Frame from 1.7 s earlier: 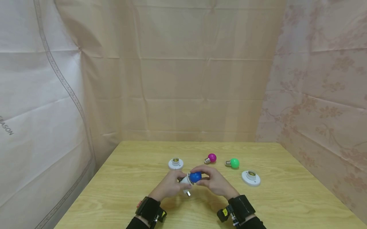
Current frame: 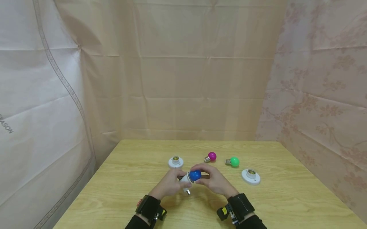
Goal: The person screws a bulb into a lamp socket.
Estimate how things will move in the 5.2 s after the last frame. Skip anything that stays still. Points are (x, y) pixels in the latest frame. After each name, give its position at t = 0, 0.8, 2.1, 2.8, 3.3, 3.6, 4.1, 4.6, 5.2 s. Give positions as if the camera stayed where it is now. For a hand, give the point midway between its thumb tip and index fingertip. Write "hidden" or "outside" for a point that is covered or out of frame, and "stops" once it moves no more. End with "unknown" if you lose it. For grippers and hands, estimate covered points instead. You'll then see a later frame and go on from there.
blue light bulb: (195, 176) (195, 175) (196, 177) (196, 177) (196, 177) (195, 177) (196, 174) (194, 167) (193, 167)
left hand: (192, 184) (192, 184) (192, 185) (192, 185) (192, 186) (192, 186) (193, 183) (191, 176) (193, 177)

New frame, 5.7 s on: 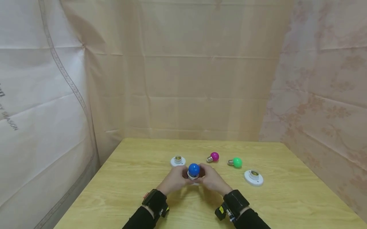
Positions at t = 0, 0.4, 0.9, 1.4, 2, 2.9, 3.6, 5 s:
blue light bulb: (194, 170) (195, 173) (198, 170) (199, 165) (200, 162) stops
white plug-in lamp socket: (193, 178) (196, 181) (198, 179) (199, 173) (200, 171) stops
round white lamp socket: (178, 162) (178, 162) (178, 162) (178, 162) (178, 162) (179, 161) (180, 164) (189, 176)
left hand: (193, 180) (195, 182) (197, 180) (197, 174) (190, 167) (180, 166) (181, 170) (188, 178)
right hand: (193, 175) (195, 178) (199, 177) (201, 171) (202, 171) (203, 170) (204, 169) (194, 180)

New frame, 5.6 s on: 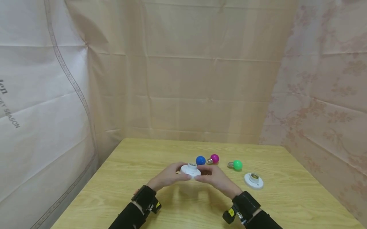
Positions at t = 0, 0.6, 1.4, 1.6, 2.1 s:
round white lamp socket: (190, 170) (191, 173) (195, 177) stops
left hand: (192, 172) (195, 178) (199, 179) stops
right hand: (196, 172) (196, 177) (225, 147) (229, 151) (234, 164)

